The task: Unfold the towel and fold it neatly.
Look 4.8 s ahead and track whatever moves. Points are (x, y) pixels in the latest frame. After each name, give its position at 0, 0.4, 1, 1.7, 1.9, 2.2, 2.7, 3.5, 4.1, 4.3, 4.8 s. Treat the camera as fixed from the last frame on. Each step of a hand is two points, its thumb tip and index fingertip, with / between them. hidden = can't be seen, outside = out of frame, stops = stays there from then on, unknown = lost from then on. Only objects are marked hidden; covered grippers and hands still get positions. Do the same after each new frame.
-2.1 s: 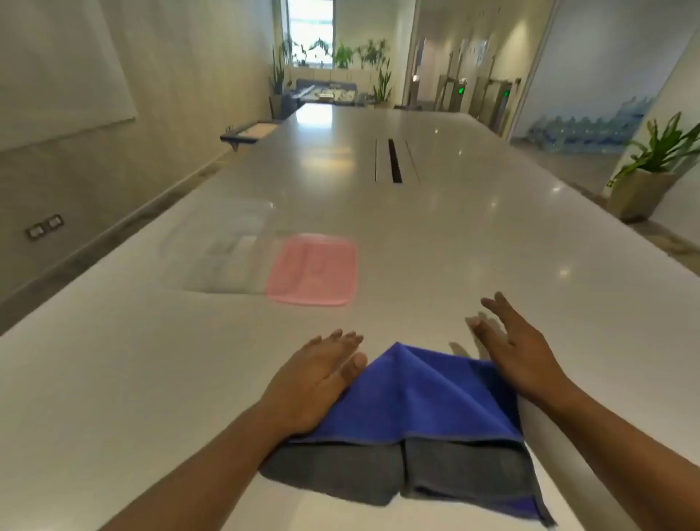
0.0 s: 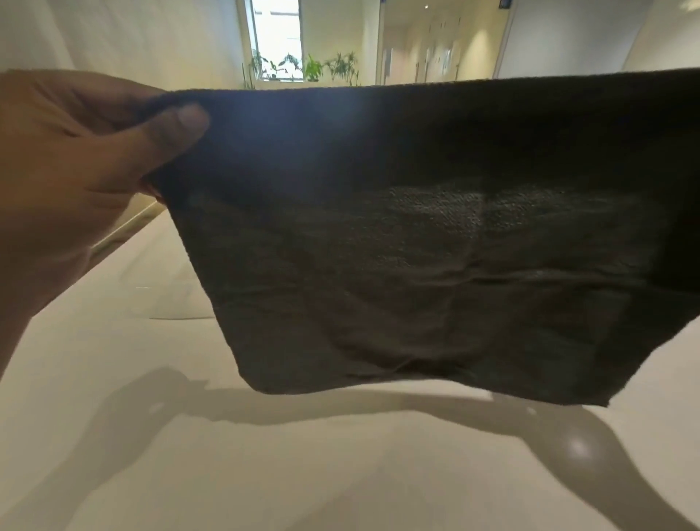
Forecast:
blue and grey towel: hidden hidden hidden (410, 408) (410, 408) (409, 419) (408, 435) (414, 439) (422, 401) (416, 377) (416, 343)

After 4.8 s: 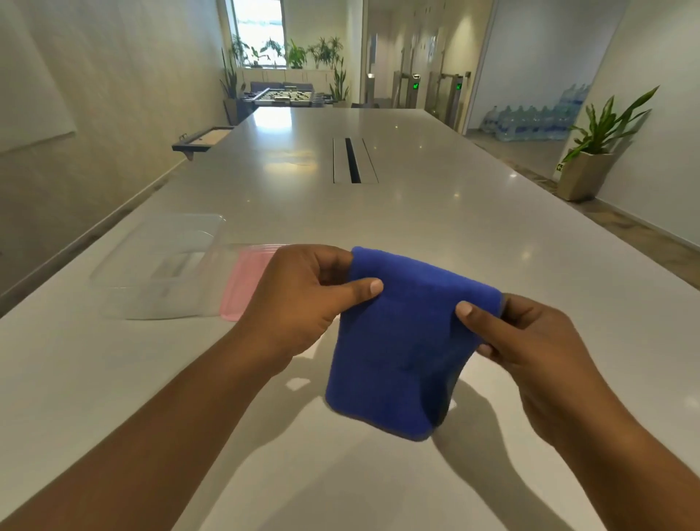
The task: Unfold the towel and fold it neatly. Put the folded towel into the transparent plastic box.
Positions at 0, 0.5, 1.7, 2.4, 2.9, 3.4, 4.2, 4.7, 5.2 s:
blue and grey towel: (407, 339) (420, 329) (387, 404) (330, 383) (154, 309) (139, 252) (166, 267) (168, 272) (160, 271)
left hand: (375, 283)/(374, 267) (366, 300)/(361, 251) (362, 389)/(362, 400) (312, 373)/(302, 342) (128, 317)/(130, 275) (112, 241)/(93, 218) (87, 270)/(96, 265) stops
right hand: (460, 306)/(452, 304) (472, 279)/(472, 261) (407, 395)/(426, 340) (346, 416)/(354, 322) (175, 345)/(204, 257) (154, 230)/(172, 180) (171, 285)/(170, 271) (148, 289)/(185, 263) (139, 284)/(177, 263)

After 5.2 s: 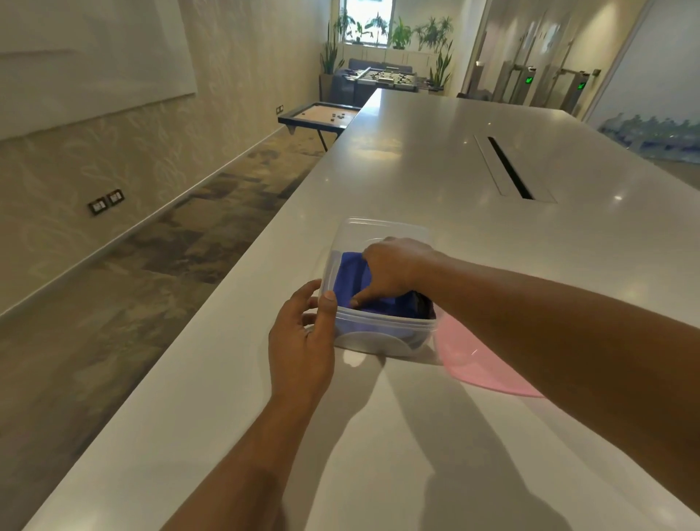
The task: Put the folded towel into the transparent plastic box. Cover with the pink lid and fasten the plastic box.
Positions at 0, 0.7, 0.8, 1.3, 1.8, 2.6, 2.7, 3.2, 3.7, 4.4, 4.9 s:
pink plastic lid: (479, 357) (479, 357) (479, 357) (479, 357) (540, 336) (402, 240) (393, 251) (383, 263) (378, 266) stops
left hand: (326, 294)/(320, 278) (324, 296)/(305, 280) (354, 304)/(320, 277) (507, 422)/(470, 361) (514, 428)/(496, 370) (424, 289)/(398, 248) (410, 285)/(385, 251) (373, 306)/(335, 273) (370, 305)/(322, 268) (373, 302)/(331, 267) (371, 303)/(331, 263)
right hand: (343, 303)/(371, 279) (376, 242)/(384, 220) (442, 235)/(444, 227) (558, 381)/(574, 371) (576, 357)/(566, 364) (452, 361)/(488, 267) (454, 329)/(481, 260) (447, 294)/(443, 278) (438, 287)/(436, 275) (436, 287)/(437, 281) (434, 287)/(441, 274)

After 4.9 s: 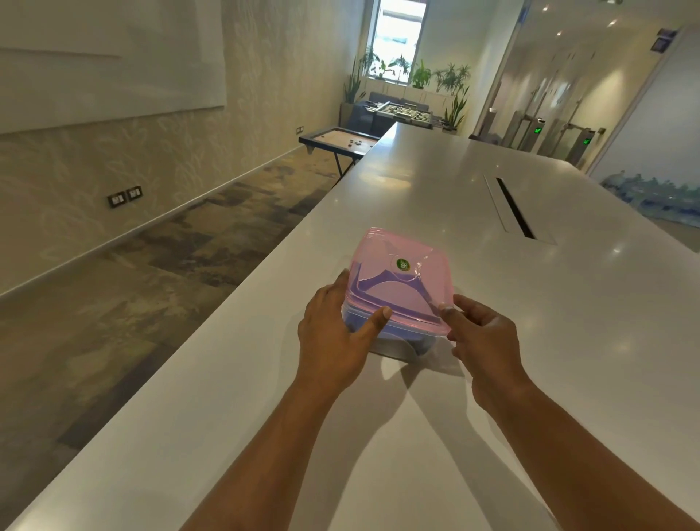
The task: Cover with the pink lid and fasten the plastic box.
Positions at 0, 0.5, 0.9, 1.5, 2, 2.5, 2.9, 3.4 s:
left hand: (388, 306)/(354, 269) (390, 308)/(359, 273) (389, 306)/(357, 272) (388, 308)/(358, 274) (385, 310)/(357, 285) (383, 310)/(356, 286) (380, 312)/(356, 282) (382, 315)/(358, 288)
right hand: (443, 301)/(450, 291) (405, 252)/(422, 237) (354, 229)/(369, 228) (362, 236)/(373, 235) (340, 226)/(343, 236) (303, 254)/(333, 276) (345, 250)/(347, 250) (394, 250)/(414, 235)

